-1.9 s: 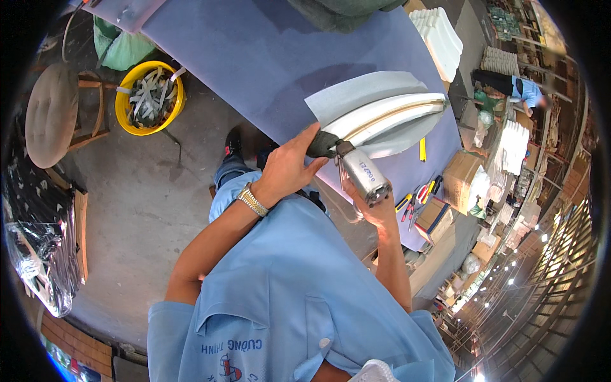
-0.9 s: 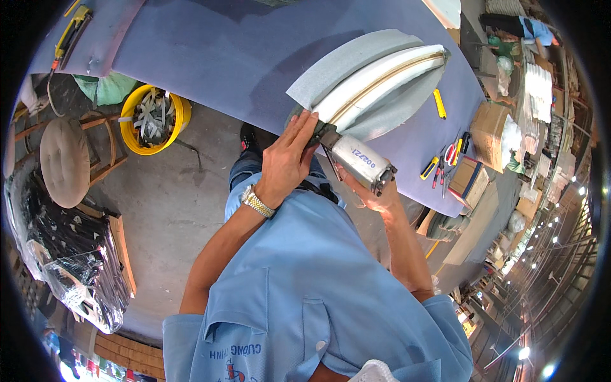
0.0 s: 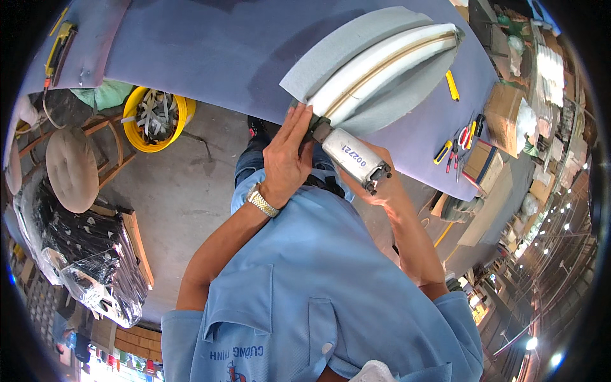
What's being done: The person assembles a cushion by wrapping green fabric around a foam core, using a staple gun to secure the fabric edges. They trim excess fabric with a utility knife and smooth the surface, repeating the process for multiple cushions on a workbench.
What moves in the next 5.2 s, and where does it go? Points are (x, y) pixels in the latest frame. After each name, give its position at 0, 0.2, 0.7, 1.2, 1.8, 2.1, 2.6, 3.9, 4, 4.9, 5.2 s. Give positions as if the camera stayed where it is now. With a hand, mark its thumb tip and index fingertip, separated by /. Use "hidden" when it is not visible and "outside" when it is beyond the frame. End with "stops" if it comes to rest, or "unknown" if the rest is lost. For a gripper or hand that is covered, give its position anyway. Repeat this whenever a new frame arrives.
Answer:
green fabric-covered foam cushion: (372, 73) (370, 70) (375, 72) (400, 79) (496, 91) (503, 94) (516, 111) (499, 115) (499, 115) (515, 114) (514, 113)
silver pneumatic staple gun: (351, 156) (345, 167) (406, 170) (448, 162) (485, 175) stops
yellow utility knife: (452, 85) (452, 85) (452, 85) (452, 85) (442, 78) (440, 77) (484, 114) (531, 125) (530, 123) (525, 114) (526, 114)
left hand: (304, 142)/(309, 106) (303, 135)/(305, 98) (318, 127)/(301, 94) (310, 121)/(304, 83) (416, 19)/outside (477, 26)/outside (474, 50)/(508, 11) (469, 75)/(507, 24) (470, 74)/(507, 24) (489, 69)/(526, 34) (486, 67)/(525, 32)
right hand: (339, 176)/(338, 143) (336, 169)/(336, 140) (393, 153)/(406, 137) (394, 123)/(401, 113) (432, 88)/(442, 82) (430, 87)/(436, 82) (470, 99)/(462, 89) (482, 108)/(481, 89) (482, 107)/(481, 87) (478, 98)/(478, 85) (478, 97)/(478, 84)

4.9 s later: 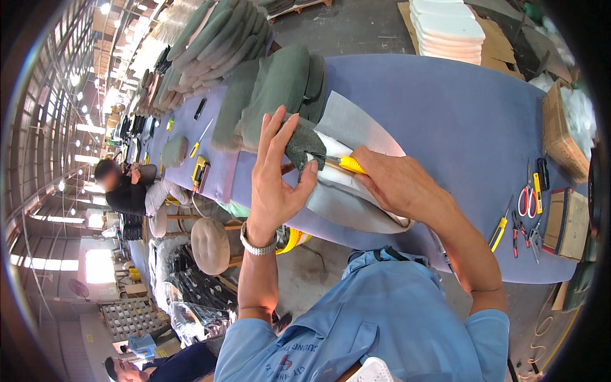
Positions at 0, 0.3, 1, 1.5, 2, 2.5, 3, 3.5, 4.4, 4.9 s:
green fabric-covered foam cushion: (346, 174) (345, 174) (345, 170) (344, 170) (314, 217) (337, 212) (302, 206) (302, 206) (302, 206) (336, 206)
yellow utility knife: (350, 164) (348, 163) (380, 172) (368, 180) (468, 211) (403, 204) (262, 246) (237, 251) (432, 244) (459, 196)
left hand: (310, 164)/(296, 115) (309, 165)/(294, 116) (308, 165)/(288, 115) (319, 168)/(296, 116) (247, 226)/(250, 224) (288, 239)/(287, 231) (295, 218)/(305, 210) (281, 242)/(286, 239) (278, 221)/(288, 219) (276, 206)/(274, 199)
right hand: (360, 177)/(361, 165) (358, 177)/(359, 165) (375, 184)/(375, 169) (358, 181)/(363, 168) (469, 192)/(471, 193) (418, 184)/(421, 181) (299, 222)/(305, 219) (273, 237)/(277, 228) (444, 243)/(455, 237) (451, 193)/(462, 180)

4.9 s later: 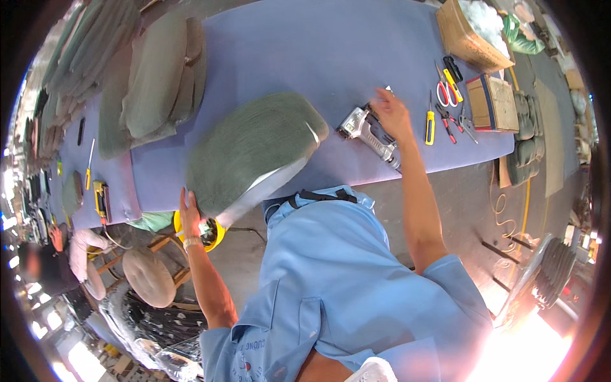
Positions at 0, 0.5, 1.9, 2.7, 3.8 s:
green fabric-covered foam cushion: (256, 156) (272, 137) (288, 123) (329, 139) (299, 75)
yellow utility knife: (389, 93) (406, 103) stops
left hand: (190, 192)/(184, 187) (209, 241)/(216, 240) (308, 61)/(307, 63) (330, 41)/(334, 43) (289, 55)/(299, 60)
right hand: (370, 102)/(376, 89) (317, 64)/(299, 82) (319, 64)/(316, 74) (344, 44)/(336, 51) (289, 68)/(303, 75)

